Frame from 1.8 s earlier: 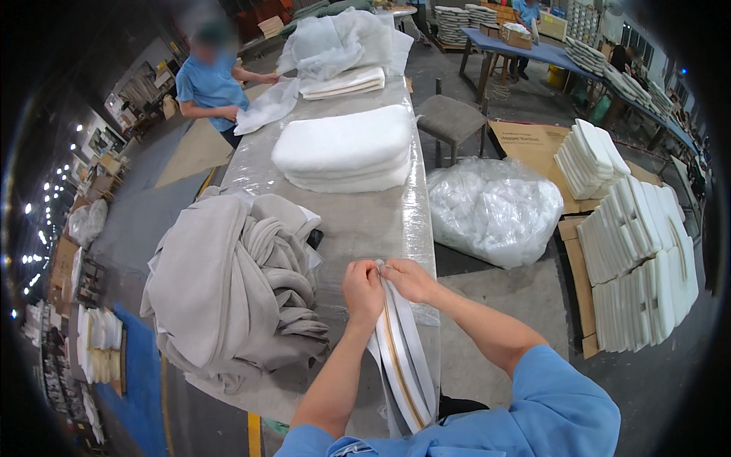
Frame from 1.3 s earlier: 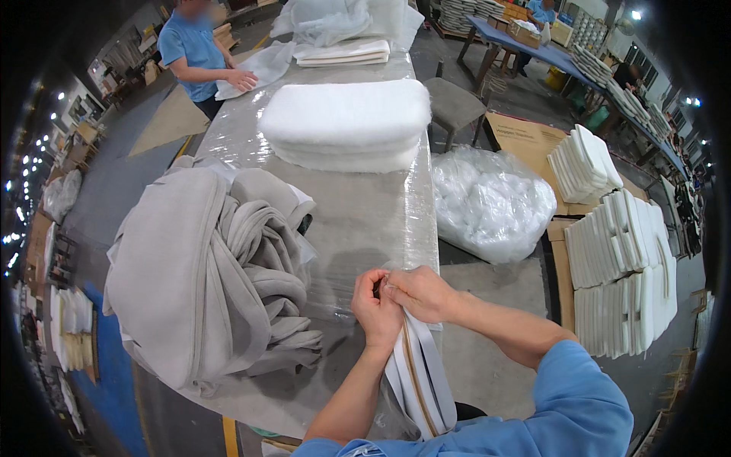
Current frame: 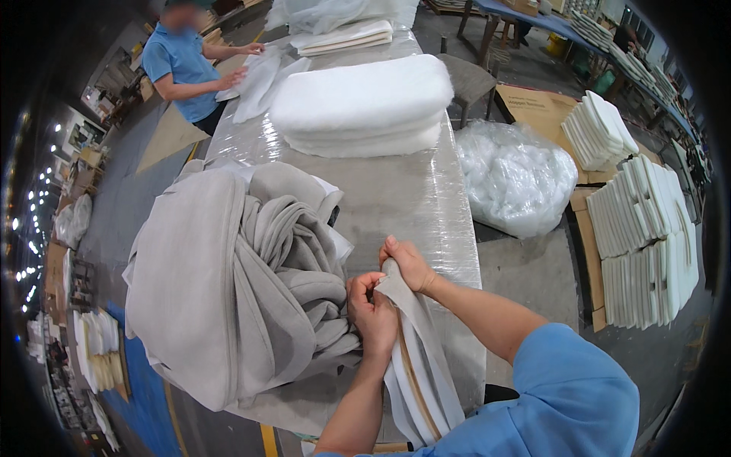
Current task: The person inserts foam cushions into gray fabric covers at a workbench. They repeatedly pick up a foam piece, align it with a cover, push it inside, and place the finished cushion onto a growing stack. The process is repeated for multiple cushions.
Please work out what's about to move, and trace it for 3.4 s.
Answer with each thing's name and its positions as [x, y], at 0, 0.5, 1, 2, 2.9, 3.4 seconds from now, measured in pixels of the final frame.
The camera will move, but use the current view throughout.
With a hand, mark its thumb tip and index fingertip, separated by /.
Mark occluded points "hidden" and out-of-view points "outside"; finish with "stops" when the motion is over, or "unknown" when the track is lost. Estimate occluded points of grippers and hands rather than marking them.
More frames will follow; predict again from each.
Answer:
foam cushion in gray fabric cover: [416, 360] [426, 353] [506, 429] [388, 437] [408, 418] [426, 381]
left hand: [381, 285]/[381, 280] [407, 276]/[396, 258] [462, 448]/[426, 401] outside outside [418, 440]/[441, 431]
right hand: [386, 236]/[383, 267] [416, 220]/[405, 247] [504, 450]/[498, 389] [439, 331]/[430, 330] [416, 322]/[391, 327] [398, 295]/[373, 274]

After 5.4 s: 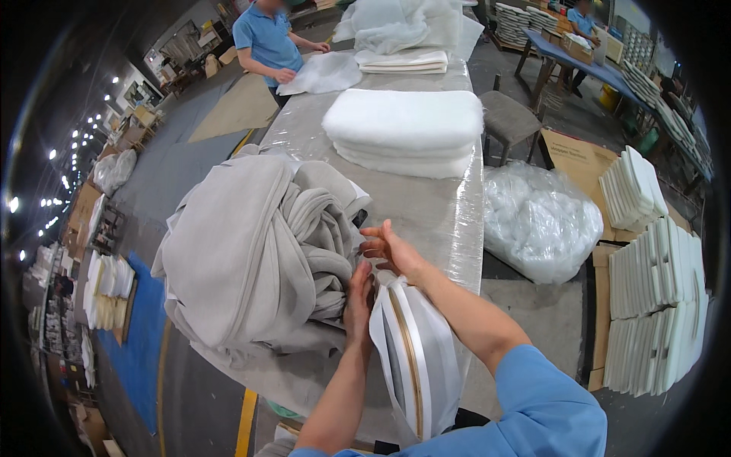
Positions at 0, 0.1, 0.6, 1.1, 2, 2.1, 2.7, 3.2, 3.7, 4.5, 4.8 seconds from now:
foam cushion in gray fabric cover: [413, 354] [411, 354] [416, 354] [422, 359] [409, 350] [413, 352] [421, 343] [418, 342] [416, 345] [424, 342] [426, 335]
left hand: [349, 277]/[366, 259] [359, 256]/[370, 241] [375, 238]/[378, 223] [401, 299]/[384, 272] [389, 300]/[392, 291] [391, 299]/[394, 292] [383, 234]/[390, 214] [384, 225]/[387, 214] [396, 220]/[395, 216] [385, 239]/[394, 227] [398, 227]/[400, 210]
right hand: [396, 215]/[369, 230] [382, 223]/[361, 231] [397, 244]/[383, 230] [403, 282]/[392, 263] [394, 294]/[396, 288] [397, 294]/[398, 286] [400, 206]/[381, 205] [409, 227]/[399, 211] [420, 260]/[416, 239] [420, 198]/[403, 199] [427, 215]/[413, 205]

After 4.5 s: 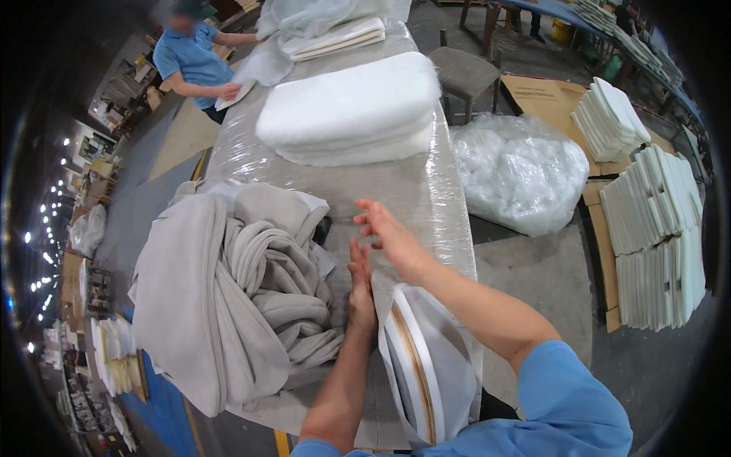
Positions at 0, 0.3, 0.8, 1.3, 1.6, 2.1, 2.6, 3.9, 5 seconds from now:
foam cushion in gray fabric cover: [424, 360] [422, 360] [413, 361] [432, 368] [391, 355] [437, 350] [414, 347] [425, 426] [420, 418]
left hand: [346, 262]/[356, 239] [355, 248]/[355, 222] [341, 256]/[364, 239] [351, 244]/[384, 262] outside/[247, 350] [438, 428]/[401, 391] [412, 382]/[385, 357] [394, 400]/[382, 397] [375, 379]/[372, 384]
right hand: [373, 204]/[356, 207] [387, 223]/[369, 210] [375, 229]/[363, 229] [422, 306]/[407, 302] [454, 398]/[462, 390] [465, 380]/[454, 366] [436, 359]/[442, 343] [413, 377]/[415, 370] [394, 362]/[395, 357]

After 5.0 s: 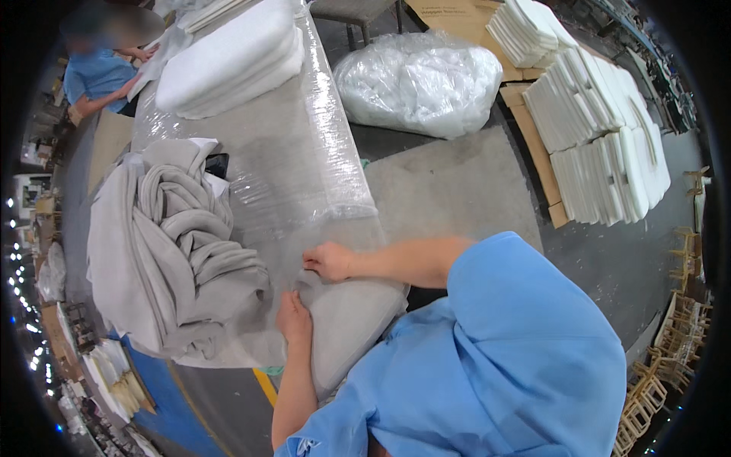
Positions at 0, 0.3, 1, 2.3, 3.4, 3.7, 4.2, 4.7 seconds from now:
foam cushion in gray fabric cover: [348, 320] [349, 327] [345, 334] [328, 315] [345, 262] [337, 263] [339, 254] [339, 247]
left hand: [296, 288]/[296, 295] [303, 317]/[294, 324] [287, 334]/[286, 342] [260, 396]/[265, 372] [357, 353]/[352, 339] [365, 337]/[343, 316] [280, 232]/[291, 212] [267, 158]/[282, 145]
right hand: [305, 266]/[308, 262] [316, 280]/[320, 276] [318, 275]/[326, 270] [353, 216]/[334, 232] [311, 154]/[290, 161] [283, 159]/[271, 167] [270, 123]/[270, 154] [276, 130]/[270, 149]

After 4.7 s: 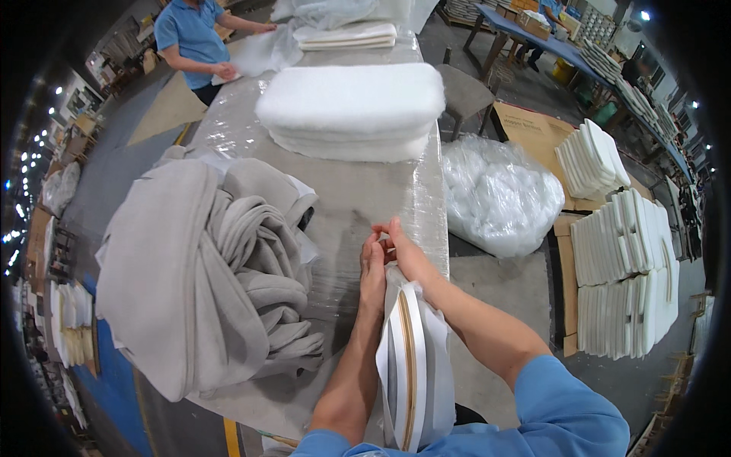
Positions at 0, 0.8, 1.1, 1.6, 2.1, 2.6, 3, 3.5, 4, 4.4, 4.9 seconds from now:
foam cushion in gray fabric cover: [412, 356] [398, 355] [398, 356] [405, 361] [416, 353] [424, 354] [420, 350] [422, 355] [424, 358] [427, 354] [430, 329]
left hand: [369, 240]/[381, 228] [364, 243]/[375, 230] [350, 281]/[359, 261] [374, 320]/[365, 289] [384, 286]/[380, 273] [398, 283]/[401, 269] [397, 296]/[390, 271] [393, 294]/[392, 273] [391, 295]/[397, 275] [405, 307]/[412, 295] [411, 309]/[412, 308]
right hand: [394, 216]/[369, 227] [375, 248]/[378, 221] [402, 287]/[395, 272] [401, 289]/[386, 271] [414, 277]/[400, 262] [425, 286]/[417, 273] [430, 270]/[421, 253] [403, 262]/[392, 255] [410, 276]/[408, 271] [424, 290]/[425, 288] [425, 306]/[428, 304]

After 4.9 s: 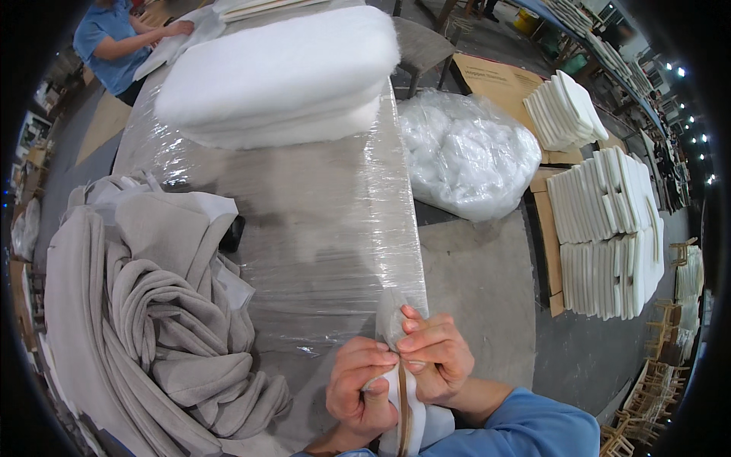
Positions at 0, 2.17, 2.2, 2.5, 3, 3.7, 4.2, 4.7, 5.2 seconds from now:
foam cushion in gray fabric cover: [411, 394] [410, 396] [409, 397] [416, 388] [394, 391] [378, 390] [455, 422] outside outside
left hand: [383, 380]/[385, 370] [393, 302]/[384, 276] [393, 301]/[383, 275] [404, 298]/[390, 267] [384, 289]/[378, 268] [371, 286]/[367, 264] [507, 423]/[525, 368] outside outside
right hand: [402, 357]/[406, 356] [384, 247]/[372, 220] [383, 243]/[369, 220] [390, 225]/[364, 219] [386, 240]/[370, 220] [388, 267]/[391, 239] [471, 247]/[417, 239] outside/[429, 442] outside

